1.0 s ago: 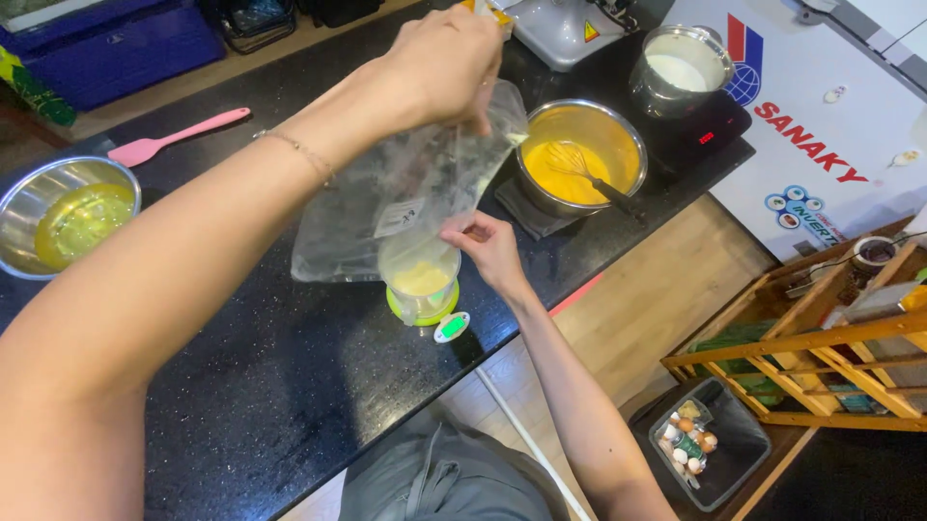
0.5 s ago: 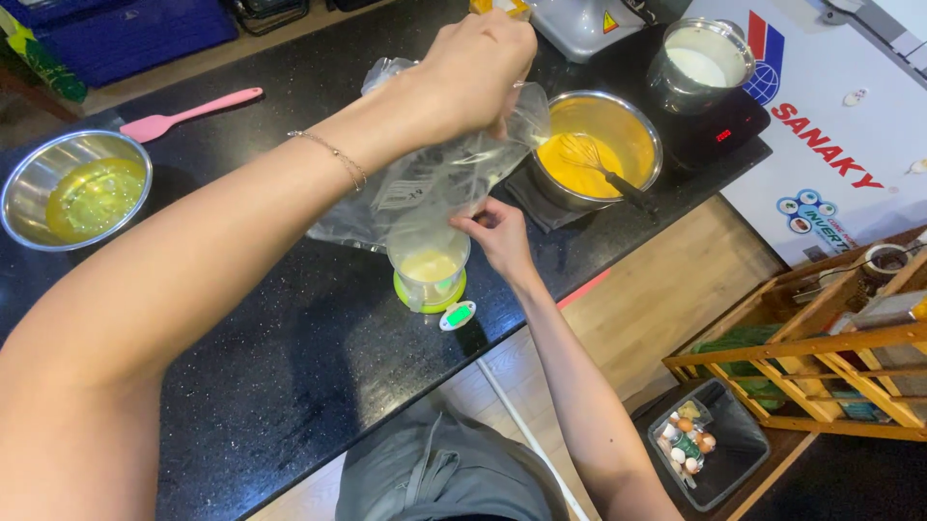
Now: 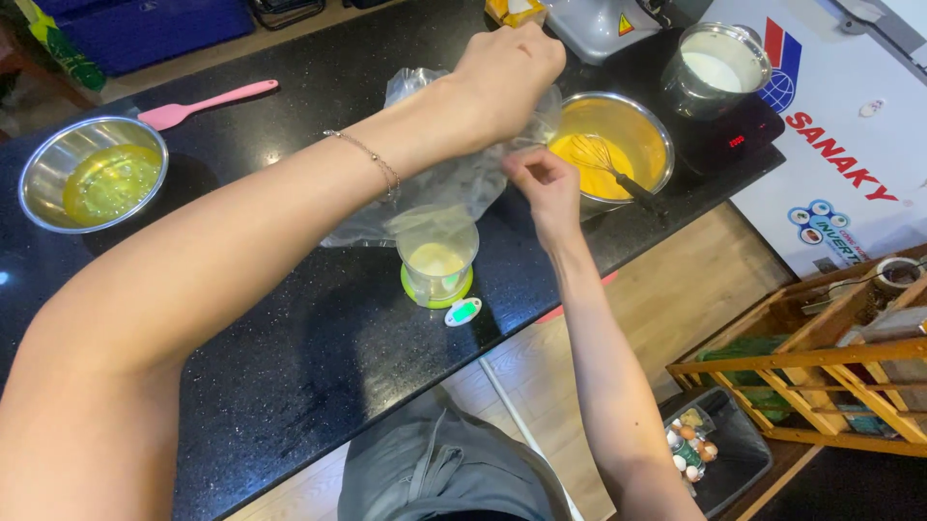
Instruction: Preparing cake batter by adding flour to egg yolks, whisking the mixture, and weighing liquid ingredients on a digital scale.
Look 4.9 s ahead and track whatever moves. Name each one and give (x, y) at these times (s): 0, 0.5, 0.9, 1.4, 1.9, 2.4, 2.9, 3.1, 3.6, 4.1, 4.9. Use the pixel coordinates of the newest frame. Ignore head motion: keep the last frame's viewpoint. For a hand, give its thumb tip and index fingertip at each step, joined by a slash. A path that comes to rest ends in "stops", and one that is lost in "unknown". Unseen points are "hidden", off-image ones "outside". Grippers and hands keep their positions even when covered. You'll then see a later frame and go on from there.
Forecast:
clear plastic bag: (442, 174) (451, 161) (461, 150) (462, 148) (467, 158) (466, 149) (529, 188) (537, 136) (498, 148) (494, 148) (675, 400)
left hand: (519, 91)/(538, 68) (506, 153)/(491, 23) (388, 217)/(392, 203) (393, 207)/(394, 192) (407, 222)/(396, 206) (405, 210)/(403, 196) (429, 219)/(424, 203) (424, 206)/(428, 196) (407, 220)/(398, 201) (418, 223)/(414, 201) (695, 432)/(717, 425)
right hand: (509, 168)/(509, 164) (517, 171)/(515, 167) (522, 176)/(516, 169) (526, 176)/(526, 171) (524, 182)/(527, 179) (511, 199)/(516, 176) (514, 248)/(515, 229) (507, 221)/(514, 196) (483, 205)/(486, 196) (506, 221)/(504, 207) (639, 468)/(665, 446)

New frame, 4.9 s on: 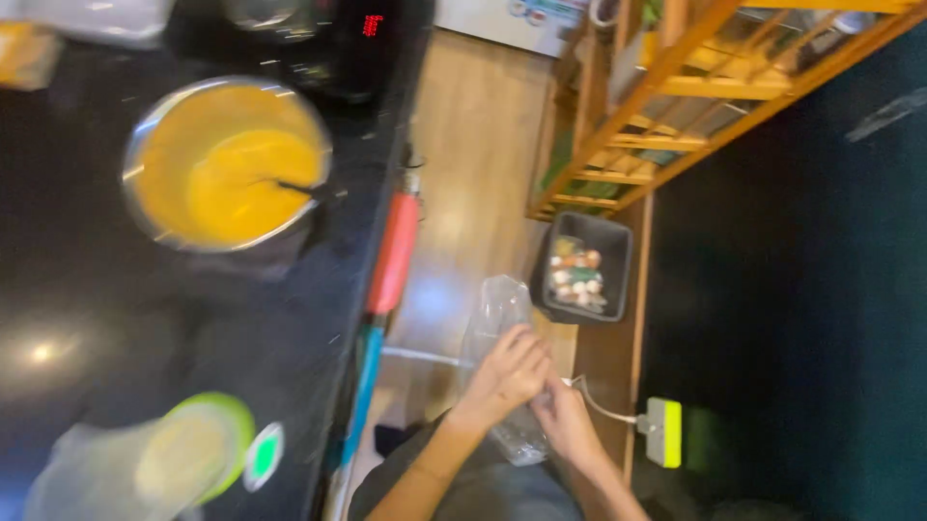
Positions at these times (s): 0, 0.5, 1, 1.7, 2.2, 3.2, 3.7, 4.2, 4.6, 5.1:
clear plastic bag: (503, 355) (569, 257) (569, 253) (568, 245) (568, 245) hidden hidden hidden hidden hidden
clear plastic measuring jug: (127, 470) (127, 470) (127, 470) (75, 341) (43, 263) (38, 281) (38, 281) (15, 249) outside outside
right hand: (532, 405)/(538, 363) (571, 280)/(573, 267) (505, 241)/(508, 251) (328, 410)/(293, 409) (404, 180)/(395, 176) outside outside/(379, 22) (425, 134)/(399, 170) (247, 350)/(233, 388) outside

